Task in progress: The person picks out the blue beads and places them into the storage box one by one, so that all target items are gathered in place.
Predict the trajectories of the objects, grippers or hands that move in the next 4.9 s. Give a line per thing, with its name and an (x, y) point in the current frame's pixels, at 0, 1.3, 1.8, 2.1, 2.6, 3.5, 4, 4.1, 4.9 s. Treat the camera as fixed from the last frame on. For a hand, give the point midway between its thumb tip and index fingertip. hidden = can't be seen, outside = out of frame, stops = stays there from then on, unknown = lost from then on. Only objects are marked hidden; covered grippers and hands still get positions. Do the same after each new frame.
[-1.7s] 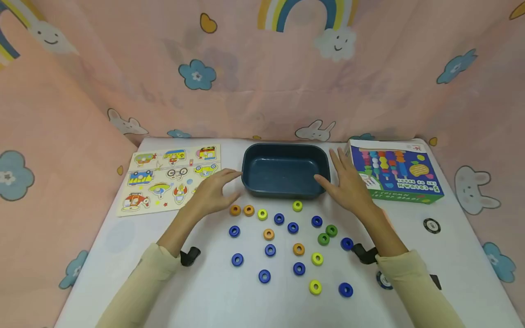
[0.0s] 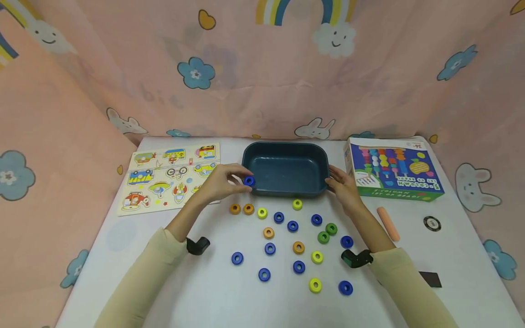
blue ring bead: (249, 181) (265, 174) stops
blue ring bead: (237, 259) (237, 259) (237, 259) (237, 266) (238, 253) (269, 163) (282, 184) stops
left hand: (252, 184) (255, 171) (244, 243) (243, 269) (242, 255) (275, 163) (278, 157) (276, 157) (271, 234)

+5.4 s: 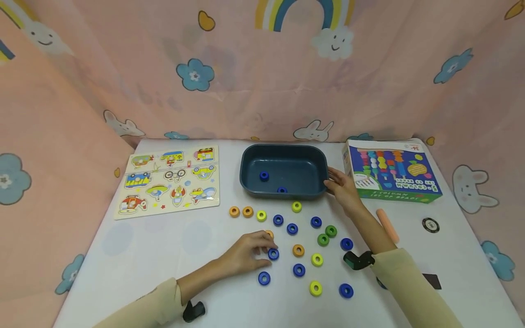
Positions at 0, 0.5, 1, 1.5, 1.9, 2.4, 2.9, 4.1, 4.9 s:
blue ring bead: (273, 254) (275, 251) (276, 189) (282, 161) (276, 173) stops
blue ring bead: (264, 278) (264, 278) (264, 278) (264, 278) (264, 278) (264, 278) (264, 278) (274, 186) (285, 163)
left hand: (275, 259) (277, 254) (279, 191) (284, 161) (283, 160) (276, 193) (276, 266) (278, 189) (283, 162)

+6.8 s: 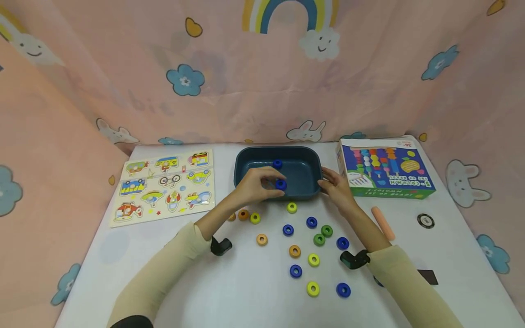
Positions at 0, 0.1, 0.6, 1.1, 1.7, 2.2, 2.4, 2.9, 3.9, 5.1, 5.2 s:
blue ring bead: (281, 185) (281, 173) (266, 183) stops
blue ring bead: (288, 230) (288, 230) (288, 230) (288, 230) (288, 230) (290, 225) (288, 206) (278, 166) (289, 191) stops
blue ring bead: (312, 222) (312, 222) (312, 222) (312, 222) (312, 222) (312, 222) (312, 222) (312, 222) (312, 222) (307, 201) (305, 190)
left hand: (286, 189) (286, 178) (285, 170) (284, 183) (291, 228) (295, 229) (293, 210) (283, 168) (241, 171) stops
right hand: (322, 173) (322, 173) (322, 173) (322, 173) (322, 173) (322, 173) (322, 174) (322, 173) (323, 177) (307, 202) (304, 191)

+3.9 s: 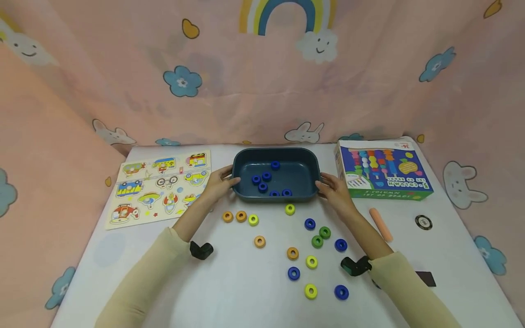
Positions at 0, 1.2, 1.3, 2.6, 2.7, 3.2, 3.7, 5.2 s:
blue ring bead: (309, 224) (305, 203) (304, 191) (298, 162) stops
blue ring bead: (340, 245) (340, 245) (340, 245) (340, 245) (340, 245) (340, 247) (328, 208) (301, 191)
right hand: (321, 178) (305, 204) (303, 192) (338, 219) (339, 231) (340, 249) (328, 208) (292, 257)

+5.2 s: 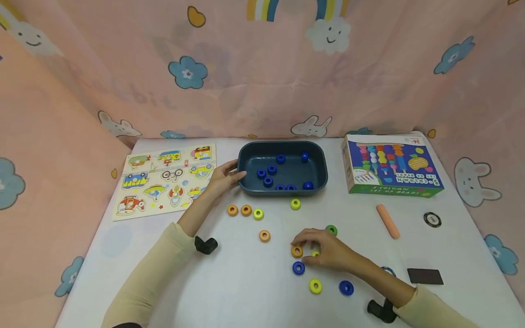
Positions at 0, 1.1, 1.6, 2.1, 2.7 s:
blue ring bead: (299, 268) (297, 240) (301, 170) (297, 178) (297, 178)
right hand: (297, 253) (294, 243) (301, 172) (312, 175) (342, 271)

